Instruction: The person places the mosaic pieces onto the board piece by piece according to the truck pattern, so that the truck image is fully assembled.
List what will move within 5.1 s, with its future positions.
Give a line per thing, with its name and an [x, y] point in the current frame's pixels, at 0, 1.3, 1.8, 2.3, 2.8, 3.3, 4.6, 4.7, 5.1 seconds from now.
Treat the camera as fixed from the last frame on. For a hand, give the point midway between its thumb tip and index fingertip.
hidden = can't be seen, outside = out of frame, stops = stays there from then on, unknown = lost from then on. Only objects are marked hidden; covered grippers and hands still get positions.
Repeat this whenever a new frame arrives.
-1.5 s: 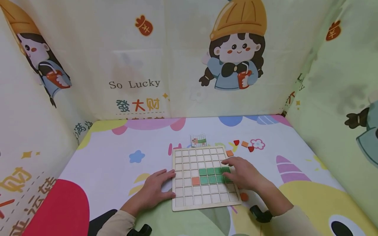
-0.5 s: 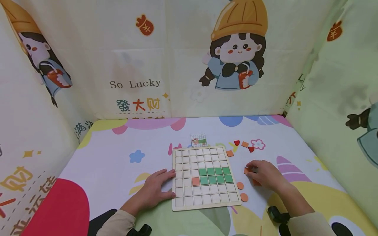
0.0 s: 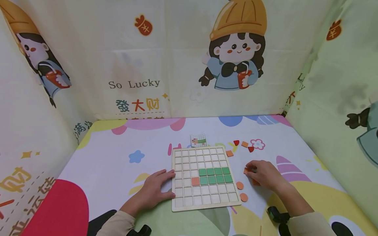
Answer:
orange square tile: [246, 171] [205, 171] [198, 171] [195, 173] stops
right hand: [247, 174] [204, 172] [197, 172] [193, 174] [193, 175] [193, 174] [202, 170] [205, 170] [222, 173]

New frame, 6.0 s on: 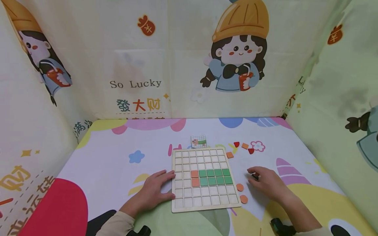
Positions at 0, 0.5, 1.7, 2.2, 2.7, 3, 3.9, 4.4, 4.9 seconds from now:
orange square tile: hidden [256, 184] [253, 182] [245, 179] [241, 176] [240, 174] [226, 168] [214, 168] [205, 167]
right hand: [249, 179] [254, 182] [253, 185] [246, 181] [243, 178] [241, 177] [227, 169] [214, 169] [205, 168]

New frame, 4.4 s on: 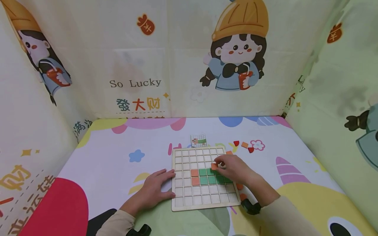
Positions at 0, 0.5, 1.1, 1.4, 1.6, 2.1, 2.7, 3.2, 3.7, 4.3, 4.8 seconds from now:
orange square tile: [214, 167] [205, 166] [197, 166] stops
right hand: [214, 168] [205, 167] [196, 167] [196, 167] [195, 167] [194, 167] [193, 166] [193, 166] [193, 166] [209, 160] [233, 148]

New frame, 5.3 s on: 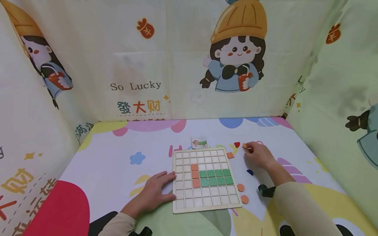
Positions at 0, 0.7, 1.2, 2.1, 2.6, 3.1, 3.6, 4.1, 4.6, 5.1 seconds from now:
red quarter-circle tile: [251, 150] [248, 153] [243, 156] [240, 156] [242, 157] [240, 158] [240, 157] [240, 156] [229, 156] [210, 159]
right hand: [246, 151] [248, 156] [245, 157] [239, 157] [243, 158] [240, 158] [239, 158] [238, 157] [228, 156] [208, 159]

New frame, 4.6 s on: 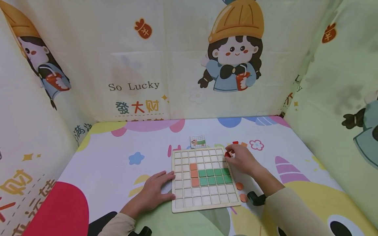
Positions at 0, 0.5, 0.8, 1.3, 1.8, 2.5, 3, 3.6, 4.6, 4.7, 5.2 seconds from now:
red quarter-circle tile: [227, 155] [208, 158] [198, 162] [189, 167] [189, 168] [189, 167] [188, 167] stops
right hand: [226, 155] [206, 159] [195, 163] [186, 168] [184, 169] [185, 167] [184, 167] [184, 168] [184, 169] [185, 168] [207, 158]

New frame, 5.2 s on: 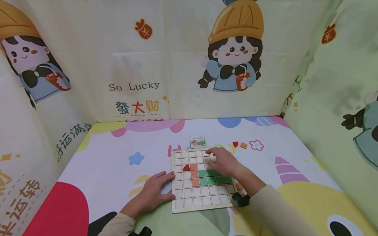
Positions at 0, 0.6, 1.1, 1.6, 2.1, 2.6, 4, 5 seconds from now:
red quarter-circle tile: [235, 144] [235, 144] [235, 144] [236, 146] [237, 150] [235, 153] stops
right hand: [207, 158] [231, 144] [237, 145] [236, 147] [236, 151] [235, 154] stops

